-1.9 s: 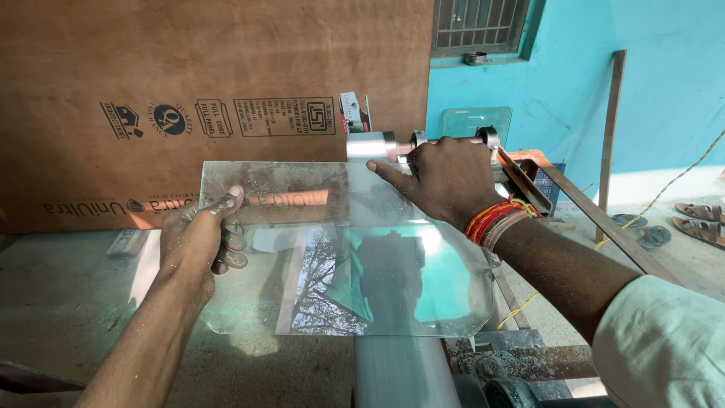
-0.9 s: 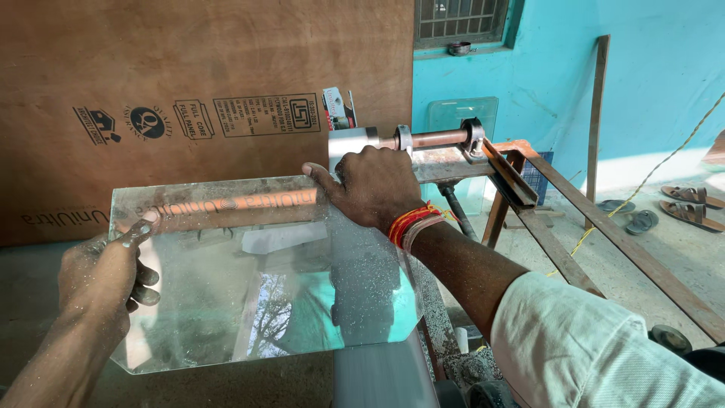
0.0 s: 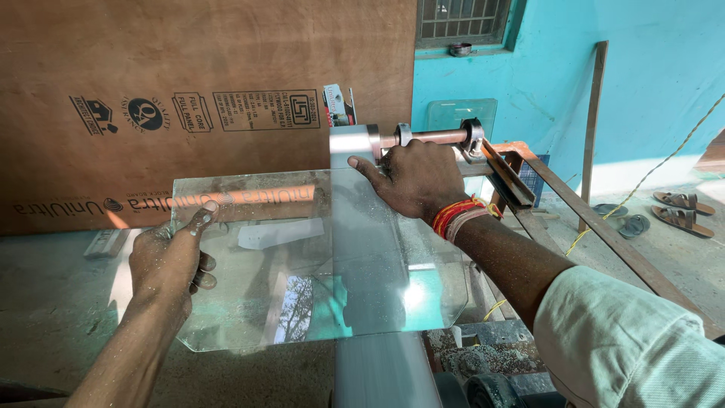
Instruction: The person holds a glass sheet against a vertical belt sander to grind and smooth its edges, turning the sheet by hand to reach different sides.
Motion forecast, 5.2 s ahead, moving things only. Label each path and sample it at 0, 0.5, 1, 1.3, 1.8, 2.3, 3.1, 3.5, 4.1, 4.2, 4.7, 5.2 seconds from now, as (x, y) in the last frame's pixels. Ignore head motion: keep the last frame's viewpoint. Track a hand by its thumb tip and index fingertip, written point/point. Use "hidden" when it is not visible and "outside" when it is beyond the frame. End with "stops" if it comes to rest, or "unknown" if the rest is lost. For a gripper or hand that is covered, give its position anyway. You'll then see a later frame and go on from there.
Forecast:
clear glass sheet with clipped corners: (317, 255) (357, 248) (399, 243) (424, 237) (445, 238) (434, 244) (335, 258) (296, 272) (272, 251) (275, 247) (325, 236) (400, 227)
left hand: (210, 211)/(207, 235) (249, 206)/(248, 226) (291, 203)/(294, 220) (322, 192)/(314, 203) (343, 194)/(330, 228) (329, 203)/(315, 240) (221, 220)/(223, 246) (181, 233)/(175, 280) (142, 222)/(151, 248) (147, 220)/(156, 244) (210, 200)/(215, 233) (289, 188)/(283, 226)
right hand: (354, 162)/(398, 193) (393, 159)/(436, 195) (440, 153)/(480, 186) (467, 152)/(507, 186) (490, 150)/(524, 179) (465, 156)/(510, 191) (364, 163)/(417, 197) (328, 172)/(381, 206) (313, 149)/(371, 182) (320, 144)/(376, 176) (393, 133)/(430, 175) (476, 128)/(500, 170)

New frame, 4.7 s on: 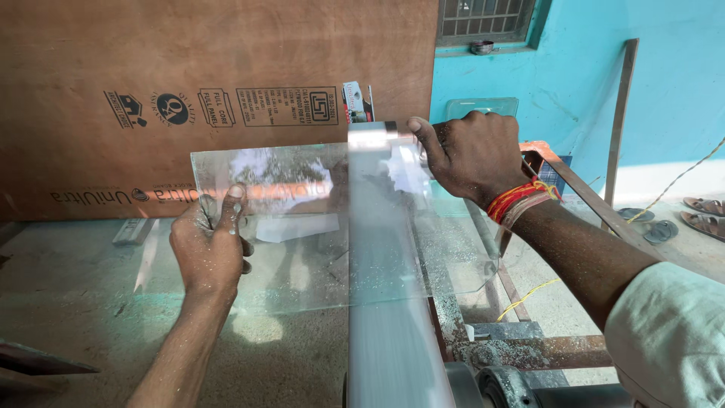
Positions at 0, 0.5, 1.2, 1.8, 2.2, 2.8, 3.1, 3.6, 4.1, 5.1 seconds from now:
clear glass sheet with clipped corners: (346, 226) (418, 219) (465, 236) (373, 258) (308, 262) (321, 234) (376, 224) (467, 225) (442, 258) (243, 253)
left hand: (239, 187)/(242, 219) (313, 178)/(305, 214) (356, 186)/(344, 215) (260, 218)/(257, 246) (194, 221)/(190, 258) (206, 194)/(211, 220) (268, 185)/(268, 210) (358, 178)/(347, 197) (325, 211)/(323, 236) (93, 300)/(129, 319)
right hand: (414, 127)/(449, 169) (496, 124)/(519, 166) (511, 141)/(551, 181) (401, 165)/(445, 203) (342, 160)/(392, 195) (379, 134)/(424, 172) (448, 124)/(478, 164) (529, 132)/(560, 175) (471, 166)/(515, 197) (365, 102)/(411, 75)

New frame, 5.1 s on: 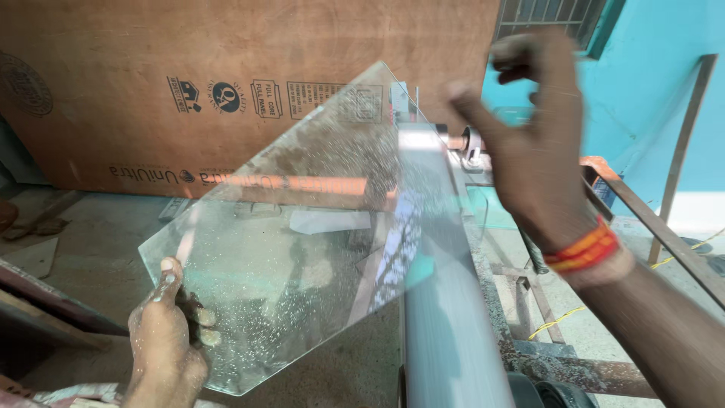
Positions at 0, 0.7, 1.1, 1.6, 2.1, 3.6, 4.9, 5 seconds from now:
clear glass sheet with clipped corners: (297, 232) (495, 149) (450, 170) (467, 178) (479, 168) (465, 190) (477, 165) (484, 157)
left hand: (168, 259)/(194, 280) (351, 194)/(370, 211) (343, 194)/(362, 210) (363, 193)/(377, 214) (363, 191)/(376, 205) (362, 199)/(380, 223) (357, 190)/(378, 218) (357, 189)/(376, 213)
right hand: (451, 94)/(500, 70) (519, 170)/(520, 181) (508, 168)/(508, 180) (527, 204)/(530, 211) (537, 202)/(536, 201) (531, 210)/(526, 208) (539, 198)/(540, 194) (544, 198)/(543, 197)

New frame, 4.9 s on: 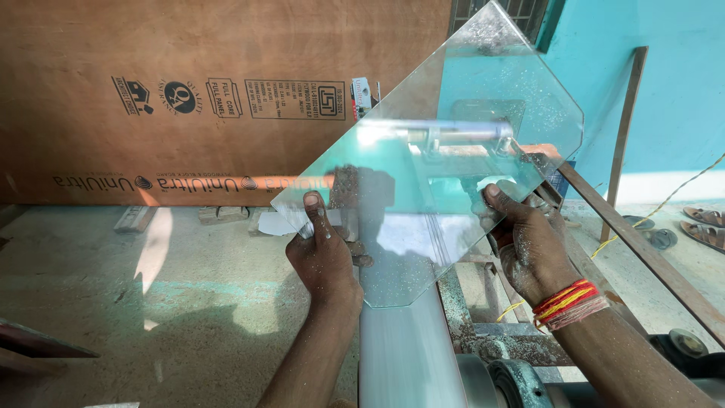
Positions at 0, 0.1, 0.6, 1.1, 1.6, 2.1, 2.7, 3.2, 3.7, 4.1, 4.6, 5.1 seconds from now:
clear glass sheet with clipped corners: (434, 162) (440, 154) (450, 130) (436, 139) (388, 179) (361, 190) (362, 191) (386, 186) (408, 186) (426, 183) (434, 186) (428, 188)
left hand: (312, 194)/(338, 221) (312, 193)/(336, 216) (291, 195)/(329, 221) (227, 202)/(298, 202) (338, 182)/(342, 191) (308, 185)/(308, 204) (311, 187)/(311, 214) (340, 184)/(336, 211) (363, 180)/(354, 209) (381, 182)/(361, 202) (388, 181)/(380, 204) (379, 186)/(371, 213)
right hand: (495, 192)/(496, 188) (500, 192)/(500, 191) (513, 175)/(506, 177) (478, 162)/(483, 181) (428, 179)/(438, 204) (398, 182)/(415, 207) (400, 186)/(416, 214) (428, 184)/(448, 212) (450, 181)/(463, 206) (468, 182)/(483, 209) (475, 182)/(493, 212) (470, 185)/(489, 213)

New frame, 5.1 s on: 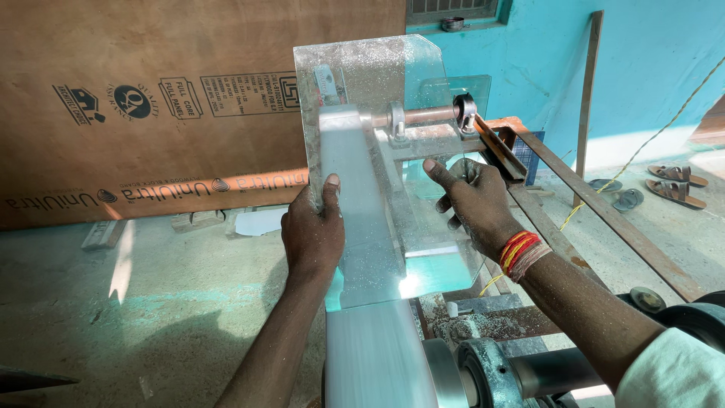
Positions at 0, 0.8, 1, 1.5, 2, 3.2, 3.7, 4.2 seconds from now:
clear glass sheet with clipped corners: (385, 175) (318, 183) (312, 188) (335, 202) (384, 181) (291, 145) (265, 146) (343, 182)
left hand: (334, 178)/(331, 205) (261, 189)/(268, 221) (253, 193)/(257, 229) (285, 196)/(288, 233) (334, 183)/(331, 217) (234, 187)/(245, 216) (211, 198)/(225, 213) (290, 187)/(287, 211)
right hand: (426, 167)/(448, 193) (365, 175)/(380, 199) (355, 178)/(366, 203) (379, 187)/(390, 212) (427, 174)/(443, 199) (359, 163)/(364, 188) (337, 166)/(354, 193) (393, 171)/(406, 201)

